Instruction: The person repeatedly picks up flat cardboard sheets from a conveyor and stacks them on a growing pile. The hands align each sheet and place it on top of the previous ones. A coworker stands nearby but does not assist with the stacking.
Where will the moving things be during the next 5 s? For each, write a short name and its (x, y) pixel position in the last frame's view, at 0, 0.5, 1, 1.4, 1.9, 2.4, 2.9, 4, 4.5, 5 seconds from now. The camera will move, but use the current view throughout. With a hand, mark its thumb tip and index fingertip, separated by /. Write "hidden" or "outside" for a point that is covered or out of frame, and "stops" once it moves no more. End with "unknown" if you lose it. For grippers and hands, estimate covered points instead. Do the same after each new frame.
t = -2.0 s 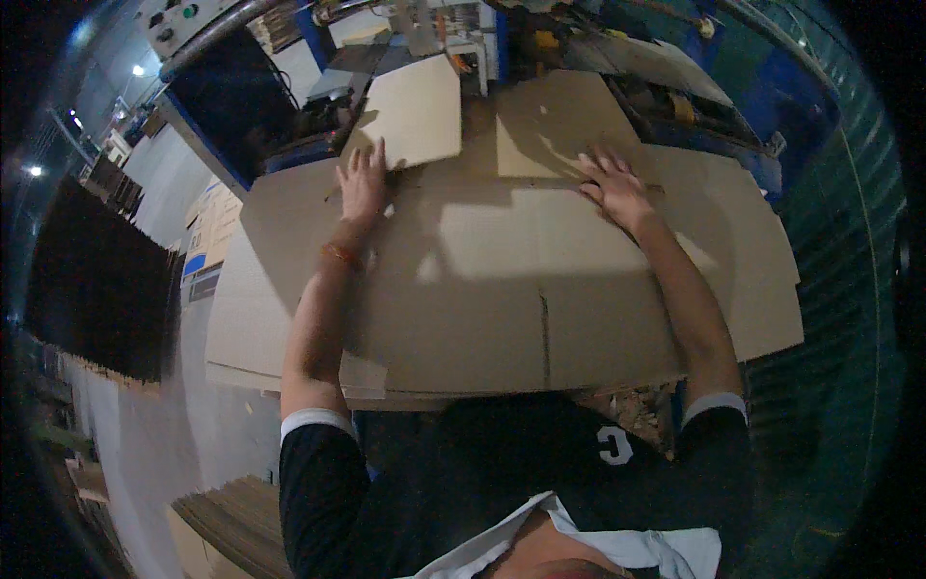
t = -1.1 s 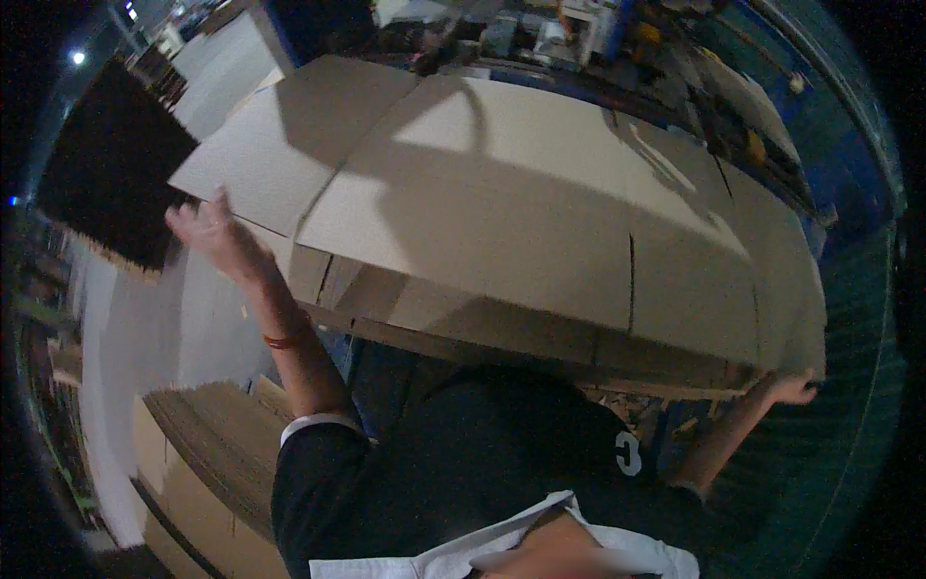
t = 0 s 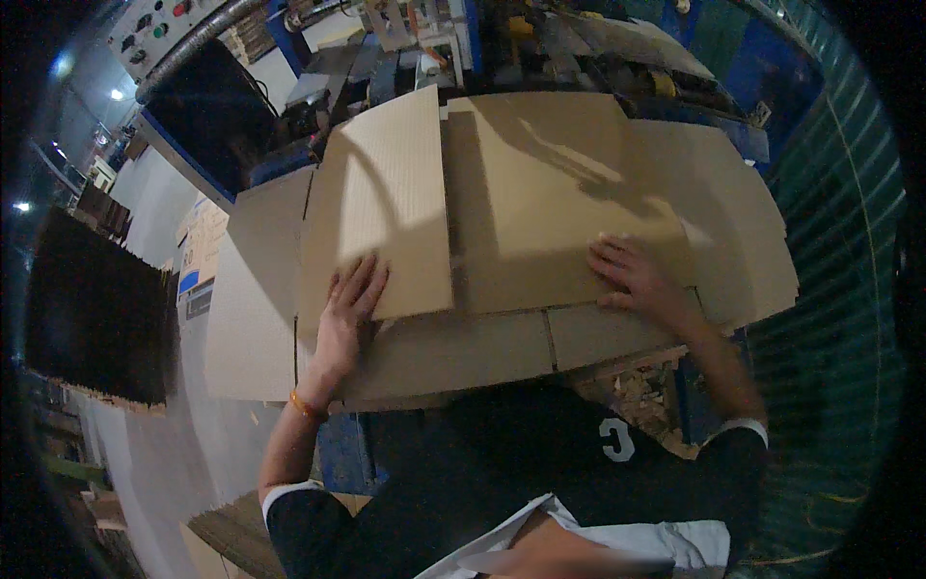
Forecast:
flat brown cardboard sheet: (485, 203) (469, 104) (436, 48) hidden hidden hidden hidden hidden hidden hidden
flat brown cardboard sheet: (499, 345) (499, 345) (475, 247) (462, 235) (484, 257) (503, 254) (474, 141) hidden hidden hidden
flat brown cardboard sheet: hidden hidden hidden hidden hidden hidden (492, 258) (488, 234) (496, 262) (489, 192)
left hand: (375, 313)/(385, 269) (383, 205)/(370, 158) (268, 344)/(240, 355) (186, 304)/(165, 317) (208, 354)/(204, 340) (382, 364)/(398, 334) (378, 217)/(375, 173) (197, 349)/(191, 338) (348, 378)/(359, 353) (341, 298)/(355, 253)
right hand: (601, 309)/(593, 263) (590, 193)/(590, 159) (737, 286)/(755, 269) (775, 262)/(792, 269) (806, 288)/(817, 271) (636, 363)/(622, 339) (573, 208)/(569, 173) (790, 261)/(803, 253) (620, 380)/(613, 364) (600, 294)/(593, 243)

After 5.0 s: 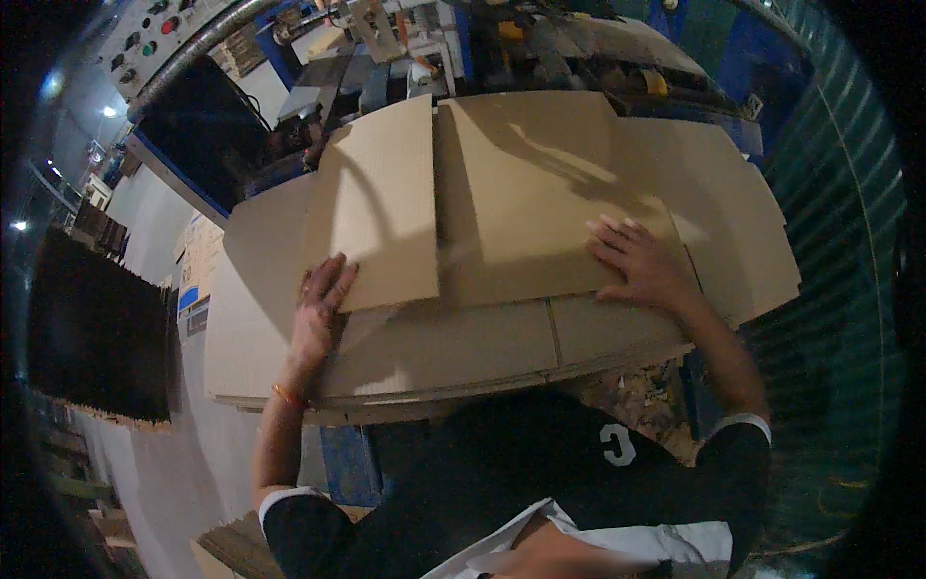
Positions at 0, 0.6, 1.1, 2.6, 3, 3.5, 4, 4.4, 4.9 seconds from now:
flat brown cardboard sheet: (485, 200) (464, 110) hidden hidden hidden hidden hidden hidden hidden
flat brown cardboard sheet: (499, 336) (499, 336) (470, 244) (485, 205) (480, 134) hidden hidden hidden hidden
flat brown cardboard sheet: hidden hidden hidden (494, 342) (494, 342) (531, 237) (501, 243) (437, 222) (449, 189)
left hand: (341, 312)/(353, 267) (350, 201)/(341, 163) (259, 358)/(227, 377) (355, 318)/(357, 270) (357, 186)/(348, 154) (239, 349)/(217, 356) (206, 355)/(199, 353) (232, 348)/(210, 369) (152, 320)/(150, 311)
right hand: (600, 297)/(591, 246) (587, 179)/(587, 145) (744, 288)/(758, 281) (610, 301)/(599, 253) (568, 184)/(562, 153) (731, 272)/(760, 280) (781, 225)/(801, 242) (809, 178)/(821, 176) (816, 180)/(828, 188)

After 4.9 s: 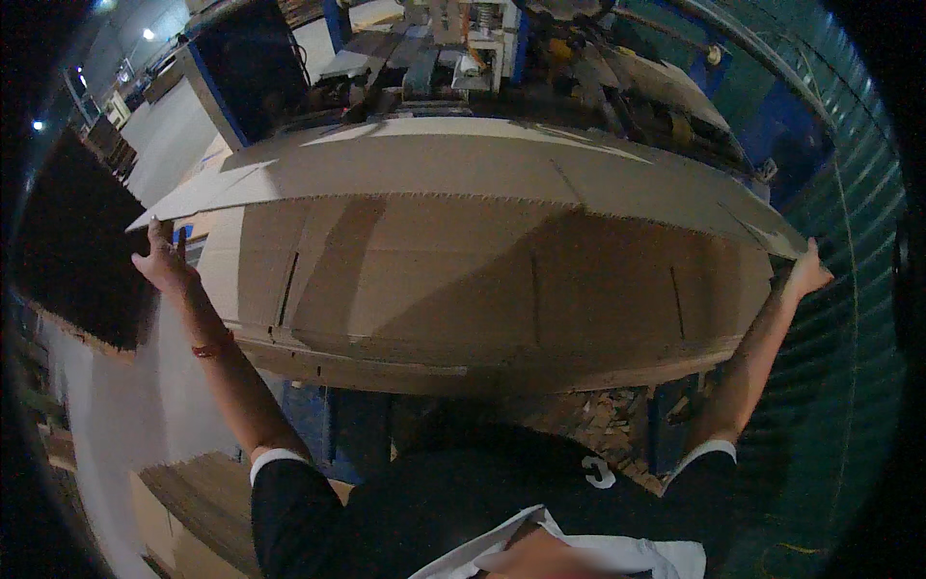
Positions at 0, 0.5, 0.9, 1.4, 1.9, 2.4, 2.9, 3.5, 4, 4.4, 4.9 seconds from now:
flat brown cardboard sheet: (492, 162) (494, 254) (489, 238) (505, 157) (494, 140) (502, 76) hidden hidden hidden hidden hidden
flat brown cardboard sheet: (492, 275) (492, 275) (492, 275) (492, 275) (492, 275) (492, 275) (497, 224) (502, 248) (503, 233) (493, 173) (496, 115)
left hand: (155, 231)/(153, 224) (303, 335)/(302, 297) (355, 319)/(381, 290) (379, 198)/(393, 160) (380, 180)/(390, 151) (333, 190)/(310, 161) (196, 268)/(164, 278) (226, 301)/(221, 283) (355, 320)/(381, 288) (357, 225)/(369, 181) (391, 160)/(388, 121)
right hand: (810, 240)/(820, 251) (620, 390)/(621, 361) (587, 365)/(578, 336) (567, 228)/(573, 192) (576, 212)/(583, 194) (623, 211)/(629, 194) (731, 320)/(746, 338) (714, 364)/(735, 349) (615, 357)/(609, 339) (584, 287)/(582, 253) (594, 189)/(594, 160)

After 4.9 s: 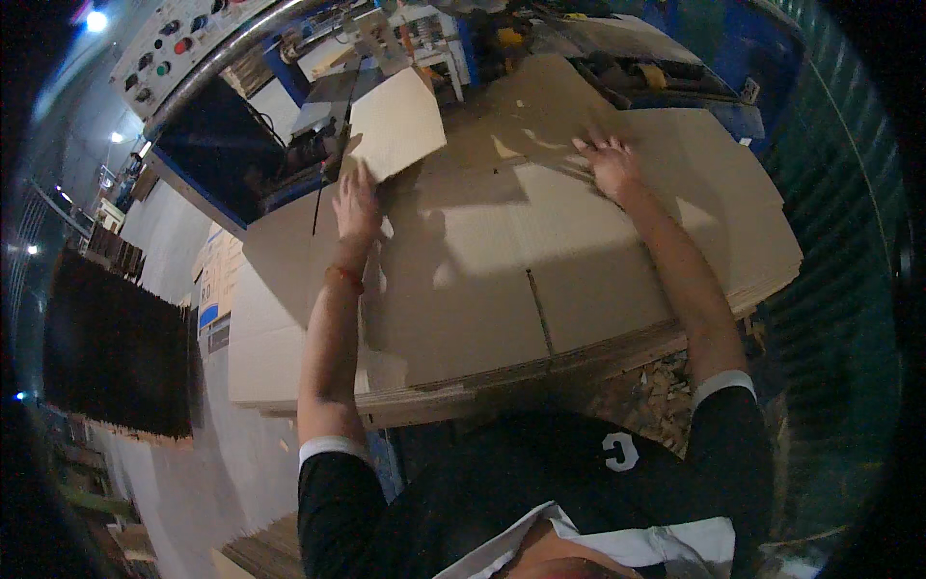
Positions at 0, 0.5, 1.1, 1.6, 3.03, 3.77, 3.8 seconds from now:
flat brown cardboard sheet: (470, 123) (461, 67) hidden hidden hidden hidden hidden
flat brown cardboard sheet: (492, 261) (488, 250) (509, 250) (532, 249) (477, 162) (405, 74) (405, 74)
flat brown cardboard sheet: hidden hidden hidden (512, 358) (512, 358) (462, 261) (463, 262)
left hand: (382, 200)/(366, 164) (272, 369)/(251, 386) (241, 351)/(219, 355) (169, 374)/(165, 360) (397, 237)/(391, 197) (275, 352)/(244, 369) (271, 353)/(241, 368)
right hand: (588, 169)/(579, 139) (735, 261)/(757, 252) (735, 264)/(758, 260) (756, 244)/(779, 244) (602, 209)/(599, 173) (755, 257)/(772, 249) (756, 256)/(772, 246)

